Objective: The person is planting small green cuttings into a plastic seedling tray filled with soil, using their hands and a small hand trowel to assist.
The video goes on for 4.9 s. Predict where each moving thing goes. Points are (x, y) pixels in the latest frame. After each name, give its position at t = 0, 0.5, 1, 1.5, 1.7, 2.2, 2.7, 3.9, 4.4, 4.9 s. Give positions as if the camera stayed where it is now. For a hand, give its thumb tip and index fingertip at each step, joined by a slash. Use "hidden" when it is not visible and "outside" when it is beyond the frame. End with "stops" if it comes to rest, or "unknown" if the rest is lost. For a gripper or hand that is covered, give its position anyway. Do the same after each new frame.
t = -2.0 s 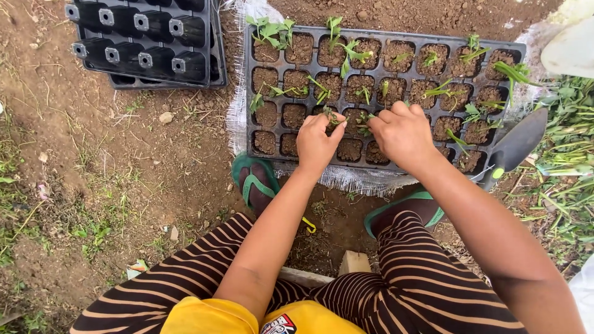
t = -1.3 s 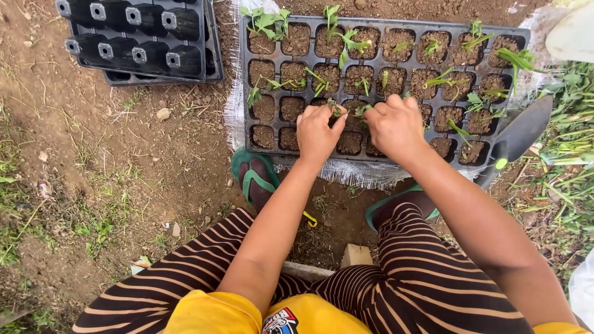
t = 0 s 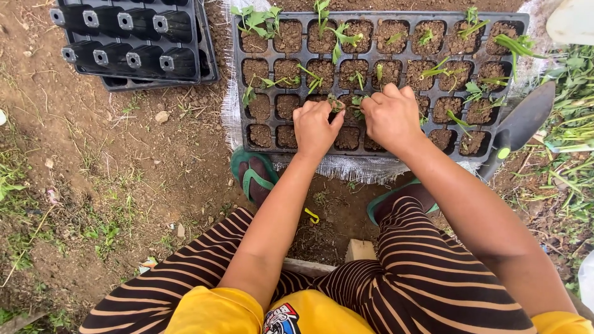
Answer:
thin wooden stick: hidden hidden hidden hidden hidden hidden hidden hidden (452, 124) (537, 152)
leafy green cutting: (335, 104) (338, 103) (339, 106) (338, 104) (338, 101) (341, 100) (340, 99) (341, 101) (366, 95) (366, 95)
left hand: (341, 113)/(333, 111) (341, 111)/(335, 107) (339, 113)/(337, 109) (342, 112)/(334, 107) (343, 108)/(334, 104) (344, 105)/(335, 101) (343, 106)/(335, 103) (344, 108)/(333, 99) (346, 124)/(340, 108) (362, 114)/(357, 108)
right hand: (364, 108)/(371, 110) (364, 103)/(370, 109) (365, 106)/(370, 110) (365, 104)/(367, 108) (372, 104)/(373, 108) (372, 119)/(377, 128) (370, 107)/(372, 115) (361, 100)/(363, 105) (463, 134)/(458, 134) (540, 164)/(532, 165)

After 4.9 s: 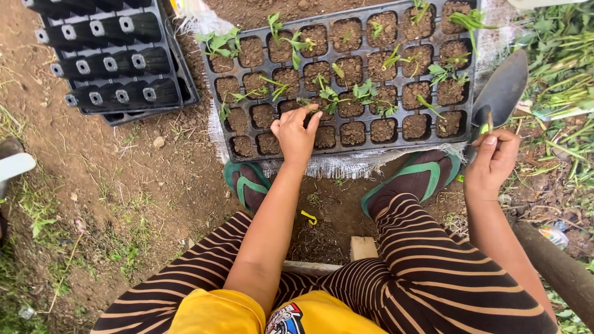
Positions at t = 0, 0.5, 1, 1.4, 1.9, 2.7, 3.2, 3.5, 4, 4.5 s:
thin wooden stick: (490, 125) (514, 130) (551, 131) (592, 116) outside outside (497, 78) (406, 100) (277, 131) (280, 119)
leafy green cutting: hidden hidden hidden hidden hidden hidden (408, 120) (305, 137) (242, 131) (258, 121)
left hand: (320, 114)/(315, 109) (327, 111)/(318, 115) (328, 117)/(318, 105) (338, 120)/(327, 102) (366, 124)/(365, 109) (392, 135)/(405, 138) (408, 157)/(406, 135) (323, 145)/(326, 142) (251, 133)/(248, 127) (260, 126)/(253, 120)
right hand: (495, 137)/(489, 138) (519, 143)/(512, 143) (549, 143)/(547, 140) outside outside outside (421, 144)/(427, 136) (336, 162)/(336, 138) (290, 138)/(292, 136) (291, 124)/(290, 120)

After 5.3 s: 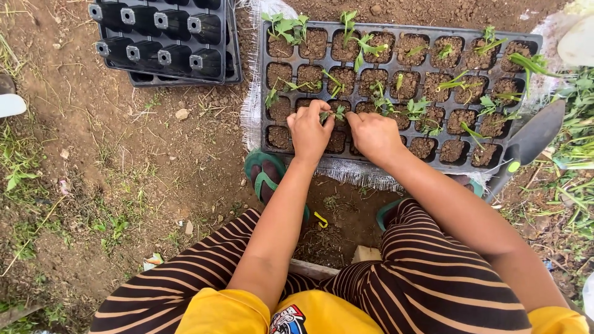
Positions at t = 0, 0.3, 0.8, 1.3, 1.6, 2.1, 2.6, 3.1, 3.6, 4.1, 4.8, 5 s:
thin wooden stick: (345, 115) (347, 116) hidden hidden hidden (340, 125) (346, 118) (349, 123) (350, 109) (345, 103) (384, 109) (456, 112)
right hand: (355, 123)/(352, 119) (360, 125)/(355, 120) (351, 123)/(348, 117) (355, 120)/(353, 119) (354, 122)/(349, 117) (352, 129)/(348, 128) (358, 125)/(356, 124) (363, 129)/(360, 130) (363, 114)/(359, 113) (358, 108)/(353, 105) (399, 116)/(394, 113) (472, 123)/(470, 123)

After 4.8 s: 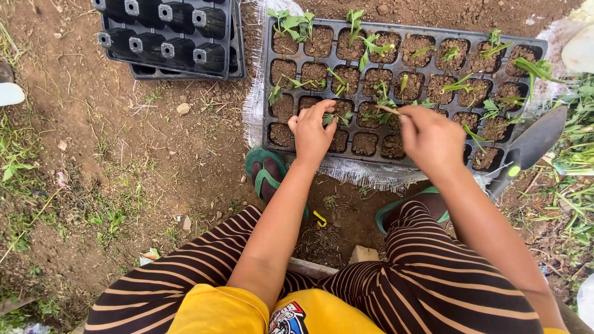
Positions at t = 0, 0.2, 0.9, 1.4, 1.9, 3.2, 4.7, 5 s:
thin wooden stick: (389, 109) (460, 114) (576, 144) outside outside (311, 139) (304, 109) (305, 109)
short green stem cutting: hidden hidden hidden outside (562, 176) (248, 126) (288, 106) (289, 106)
left hand: (332, 120)/(332, 104) (328, 126)/(336, 103) (456, 143)/(473, 151) (486, 179)/(508, 184) (539, 168)/(533, 179) (256, 131)/(260, 126) (290, 108)/(290, 102) (288, 107)/(290, 104)
right hand: (404, 117)/(399, 114) (477, 126)/(475, 126) outside outside (570, 181)/(578, 179) (335, 152)/(333, 138) (317, 115)/(317, 112) (319, 113)/(321, 112)

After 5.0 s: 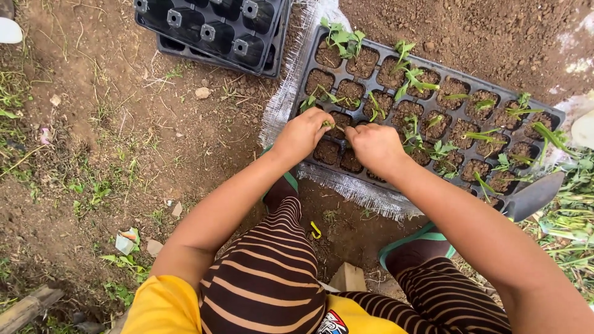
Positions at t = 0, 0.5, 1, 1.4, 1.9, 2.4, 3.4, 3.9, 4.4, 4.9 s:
thin wooden stick: (340, 129) (342, 126) (343, 131) (344, 135) (340, 136) (342, 143) (350, 126) (361, 135) (512, 197) outside
left hand: (327, 125)/(330, 122) (333, 128)/(334, 123) (333, 126)/(336, 123) (332, 128)/(335, 125) (332, 129)/(336, 125) (332, 130)/(334, 124) (331, 132)/(331, 126) (331, 136)/(337, 120) (352, 150)/(355, 116) (378, 156)/(391, 139)
right hand: (353, 137)/(354, 135) (356, 133)/(357, 135) (358, 137)/(360, 142) (357, 136)/(360, 144) (352, 141)/(356, 145) (354, 142)/(359, 150) (364, 131)/(367, 138) (375, 140)/(381, 149) outside outside

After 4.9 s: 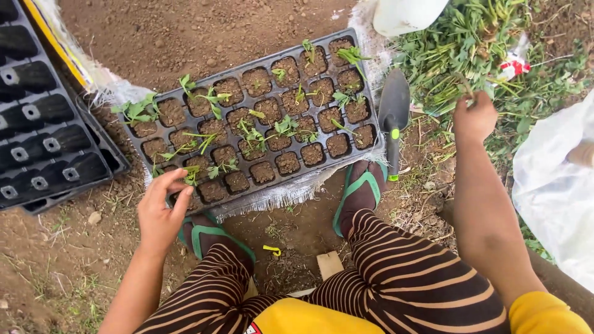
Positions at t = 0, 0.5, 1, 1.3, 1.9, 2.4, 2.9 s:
thin wooden stick: (467, 88) (491, 38) (486, 41) (431, 68) (302, 132) (170, 197) (136, 192)
long green stem cutting: hidden hidden (479, 43) (473, 67) (195, 195) (77, 226) (100, 221)
left hand: (189, 189)/(182, 171) (176, 187)/(172, 175) (171, 190)/(165, 179) (167, 191)/(166, 181) (204, 211)/(215, 176) (99, 226)/(88, 218) (106, 223)/(104, 215)
right hand: (467, 100)/(466, 101) (487, 50)/(497, 44) (469, 61)/(470, 63) (475, 93)/(474, 90) (234, 201)/(229, 197) (181, 196)/(181, 192) (140, 186)/(138, 183)

